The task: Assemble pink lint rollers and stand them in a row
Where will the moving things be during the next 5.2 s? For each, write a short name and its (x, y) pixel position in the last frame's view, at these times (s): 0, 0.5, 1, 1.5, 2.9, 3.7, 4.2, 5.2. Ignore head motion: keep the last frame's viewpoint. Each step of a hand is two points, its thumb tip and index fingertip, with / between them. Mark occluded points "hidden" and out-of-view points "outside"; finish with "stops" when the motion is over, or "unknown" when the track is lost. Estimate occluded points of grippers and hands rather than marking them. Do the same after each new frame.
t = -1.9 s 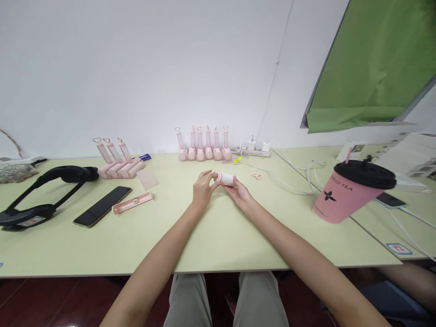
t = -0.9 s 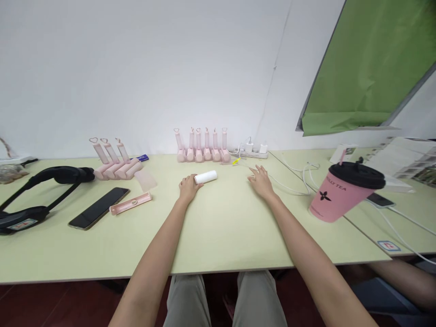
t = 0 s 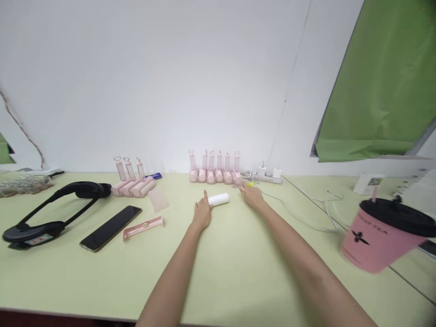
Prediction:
white lint roll: (219, 200) (219, 201) (219, 201) (219, 201) (219, 201) (219, 201) (221, 200) (244, 213)
translucent roller handle: (238, 184) (242, 201) (248, 229) (243, 215) (247, 227) (250, 224) (257, 214) (265, 215)
pink heart-shaped handle cap: hidden hidden hidden (256, 219) hidden hidden (271, 216) (281, 223)
left hand: (210, 205)/(205, 191) (215, 200)/(205, 186) (245, 225)/(256, 215) (239, 219)/(239, 212) (246, 233)/(238, 227) (252, 231)/(243, 223) (222, 205)/(214, 190) (244, 227)/(242, 201)
right hand: (242, 190)/(243, 187) (237, 187)/(236, 186) (250, 208)/(244, 210) (249, 224)/(248, 218) (255, 226)/(255, 227) (251, 225)/(252, 223) (264, 216)/(266, 212) (244, 215)/(247, 202)

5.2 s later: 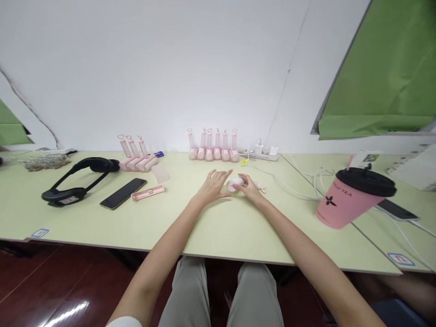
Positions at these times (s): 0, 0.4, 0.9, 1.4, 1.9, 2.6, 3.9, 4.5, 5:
white lint roll: (236, 184) (234, 185) (248, 175) (239, 182) (238, 183) (238, 177) (240, 181) stops
pink roller frame: (149, 193) (149, 193) (215, 182) (235, 186) (236, 189) (237, 184) (240, 195) (242, 199) (242, 200)
left hand: (231, 193)/(231, 172) (140, 200)/(137, 187) (209, 186)/(206, 178) (237, 196)/(233, 171) (233, 192)/(233, 178) (229, 183)/(230, 176) (248, 193)/(241, 178) (249, 195)/(241, 181) (249, 195)/(242, 182)
right hand: (234, 184)/(238, 174) (232, 187)/(236, 175) (244, 176)/(249, 170) (236, 182)/(241, 176) (239, 188)/(238, 177) (245, 178)/(246, 166) (247, 175)/(244, 178) stops

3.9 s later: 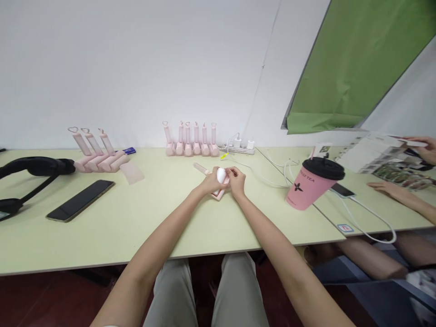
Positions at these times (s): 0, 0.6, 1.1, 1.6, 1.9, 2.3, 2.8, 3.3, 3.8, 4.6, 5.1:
white lint roll: (221, 175) (223, 178) (222, 178) (222, 180) (223, 181) (198, 171) (179, 169) (193, 173) (195, 171) (201, 172) (194, 171)
pink roller frame: (222, 189) (224, 194) (224, 194) (224, 195) (225, 194) (204, 171) (184, 167) (197, 173) (199, 173) (205, 176) (201, 172)
translucent roller handle: (200, 168) (200, 168) (200, 168) (200, 168) (200, 168) (200, 168) (199, 168) (210, 172) (211, 173) (216, 179) (223, 167)
pink heart-shaped handle cap: (209, 174) (209, 174) (209, 174) (209, 174) (209, 174) (212, 174) (215, 174) (218, 174) hidden hidden hidden
left hand: (229, 186)/(223, 172) (231, 188)/(223, 175) (231, 188)/(223, 176) (231, 188)/(215, 171) (234, 189)/(217, 167) (205, 165)/(197, 165) (180, 161)/(180, 163) (198, 165)/(196, 167) (201, 164)/(197, 166) (208, 168)/(202, 166) (202, 164)/(200, 164)
right hand: (228, 169)/(226, 172) (227, 170)/(227, 174) (226, 170)/(227, 175) (225, 170)/(225, 175) (227, 168)/(222, 172) (229, 174)/(220, 164) (208, 172)/(204, 168) (216, 176)/(215, 173) (216, 176)/(217, 172) (219, 182)/(227, 187) (226, 170)/(228, 175)

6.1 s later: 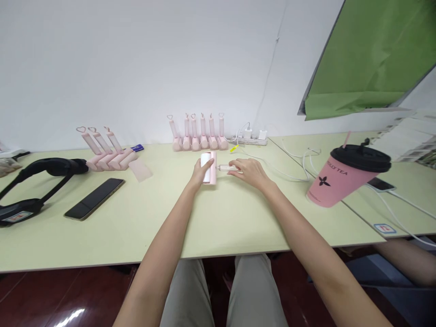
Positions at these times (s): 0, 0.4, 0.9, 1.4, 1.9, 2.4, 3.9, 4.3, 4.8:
white lint roll: (206, 167) (205, 167) (206, 167) (210, 167) (214, 168) (212, 168) (218, 168) (213, 165) (201, 161)
pink roller frame: (213, 169) (213, 169) (213, 169) (217, 170) (221, 172) (220, 170) (226, 170) (218, 166) (203, 165)
translucent roller handle: (228, 168) (226, 169) (224, 167) (229, 170) (231, 173) (231, 174) (237, 174) (235, 178) (215, 174)
translucent pink roller cover: (140, 169) (140, 169) (140, 169) (140, 169) (140, 169) (140, 169) (218, 168) (212, 165) (198, 163)
left hand: (213, 160)/(210, 160) (213, 159)/(210, 160) (214, 158)/(211, 158) (219, 161)/(213, 158) (225, 165)/(217, 159) (158, 165)/(143, 161) (224, 182)/(217, 158) (211, 170)/(207, 158) (198, 169)/(194, 158)
right hand: (229, 172)/(231, 166) (229, 171)/(229, 167) (232, 168)/(225, 164) (228, 174)/(228, 167) (226, 178)/(233, 179) (228, 175)/(231, 174) (232, 173)/(232, 177) (259, 149)/(242, 152) (219, 182)/(216, 170)

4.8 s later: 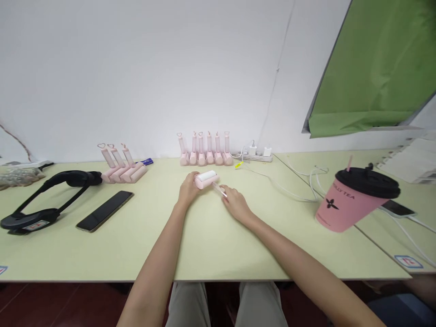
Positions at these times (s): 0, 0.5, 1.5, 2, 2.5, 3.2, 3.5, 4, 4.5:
pink roller frame: (208, 182) (218, 184) (241, 200) (241, 200) (221, 181) (178, 158) stops
translucent roller handle: (219, 191) (231, 186) (245, 183) (247, 182) (218, 162) (175, 146) stops
pink heart-shaped handle cap: hidden hidden (247, 168) (249, 167) (205, 149) (173, 135) stops
translucent pink roller cover: (204, 179) (214, 184) (241, 207) (242, 208) (224, 187) (188, 168) (177, 162) stops
pink lint roller head with white roll: (134, 173) (134, 173) (134, 173) (134, 173) (134, 173) (134, 173) (134, 173) (137, 173) (221, 180)
translucent roller handle with heart top: (128, 156) (128, 156) (128, 156) (128, 156) (128, 156) (128, 156) (128, 156) (131, 158) (234, 189)
translucent pink roller cover: (138, 174) (138, 174) (138, 174) (138, 174) (138, 174) (138, 174) (138, 174) (142, 174) (219, 180)
left hand: (203, 185)/(200, 174) (216, 190)/(218, 182) (241, 211)/(239, 191) (239, 215)/(238, 193) (219, 188)/(217, 179) (179, 156)/(173, 154) (172, 156)/(162, 152) (141, 177)/(131, 174) (222, 190)/(226, 180)
right hand: (223, 199)/(221, 187) (239, 188)/(231, 180) (242, 175)/(249, 158) (245, 177)/(253, 160) (250, 175)/(261, 159) (232, 190)/(227, 184) (232, 189)/(228, 184) (231, 193)/(228, 189) (239, 185)/(239, 173)

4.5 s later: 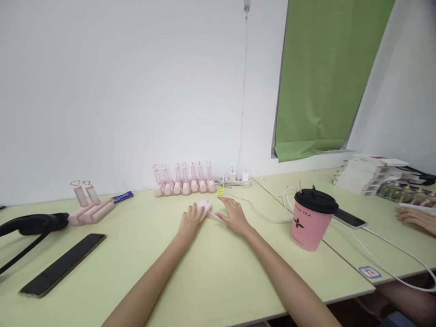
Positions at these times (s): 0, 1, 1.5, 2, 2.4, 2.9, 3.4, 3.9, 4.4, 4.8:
pink lint roller head with white roll: (203, 209) (210, 214) (198, 224) (227, 234) (204, 227) (209, 204) (209, 205) (207, 206) (167, 204) (162, 215)
translucent roller handle with heart top: (215, 217) (226, 217) (217, 220) (218, 216) (219, 213) (220, 210) (219, 215) (218, 214) (220, 212) (217, 218)
translucent pink roller cover: (200, 209) (147, 212) (143, 217) stops
left hand: (204, 219)/(207, 208) (151, 212)/(141, 206) (203, 212)/(202, 207) (224, 237)/(228, 226) (210, 233)/(206, 217) (216, 204)/(208, 198) (217, 208)/(209, 199) (214, 205)/(206, 196) (176, 204)/(164, 198) (207, 215)/(205, 200)
right hand: (219, 213)/(218, 201) (220, 217)/(217, 207) (211, 224)/(210, 217) (222, 218)/(225, 224) (211, 224)/(213, 225) (223, 210)/(224, 211) (222, 216)/(224, 215) (220, 212)/(221, 217) (228, 218)/(222, 211) (223, 219)/(222, 218)

